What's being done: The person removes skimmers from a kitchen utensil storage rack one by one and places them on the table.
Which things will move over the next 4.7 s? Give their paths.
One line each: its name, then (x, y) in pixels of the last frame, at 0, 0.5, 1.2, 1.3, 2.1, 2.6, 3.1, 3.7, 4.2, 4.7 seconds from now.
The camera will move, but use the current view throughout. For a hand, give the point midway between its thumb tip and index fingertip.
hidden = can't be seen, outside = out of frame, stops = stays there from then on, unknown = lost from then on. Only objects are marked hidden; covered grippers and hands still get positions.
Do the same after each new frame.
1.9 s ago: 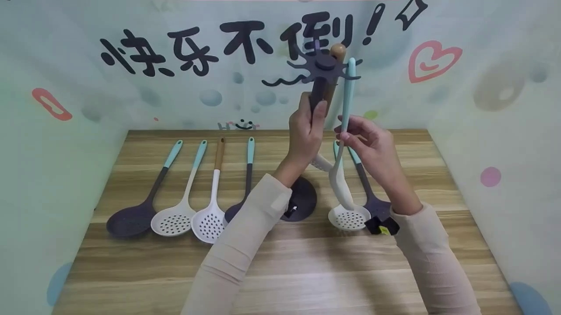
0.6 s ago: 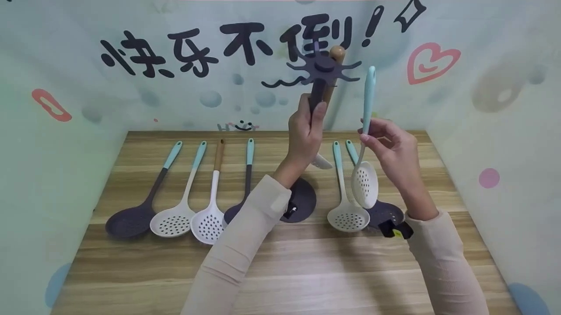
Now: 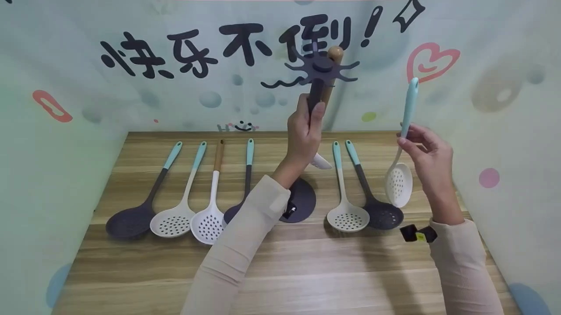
white skimmer with teal handle: (401, 148) (420, 153) (420, 164) (419, 164) (415, 168) (407, 168) (403, 173) (399, 179) (396, 185) (396, 185)
right hand: (399, 125) (419, 131) (418, 142) (417, 142) (414, 146) (403, 148) (397, 158) (391, 165) (385, 170) (384, 168)

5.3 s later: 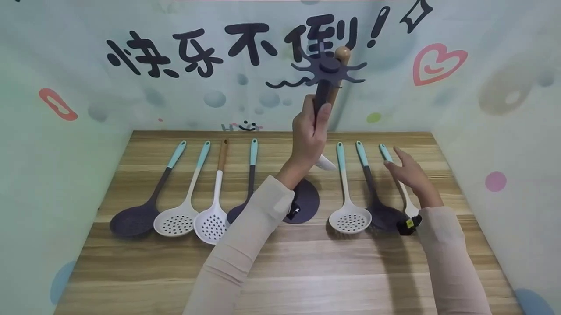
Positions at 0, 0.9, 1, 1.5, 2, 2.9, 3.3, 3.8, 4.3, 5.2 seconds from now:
white skimmer with wooden handle: (329, 110) (329, 110) (329, 110) (330, 116) (331, 119) (343, 116) (374, 120) (412, 128) (452, 138) (459, 175)
right hand: (388, 147) (325, 124) (323, 125) (321, 131) (322, 132) (334, 125) (365, 123) (404, 126) (444, 133) (453, 167)

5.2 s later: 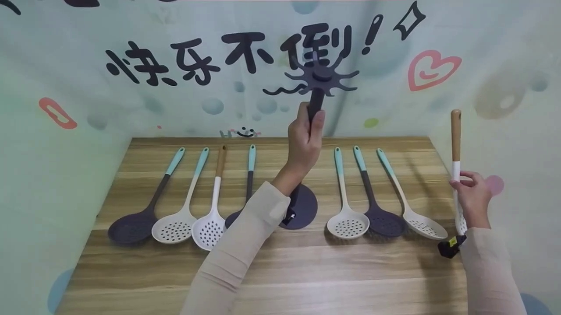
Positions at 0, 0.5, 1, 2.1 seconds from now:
white skimmer with wooden handle: (456, 179) (448, 190) (438, 196) hidden
right hand: (450, 171) (444, 182) (433, 188) unknown

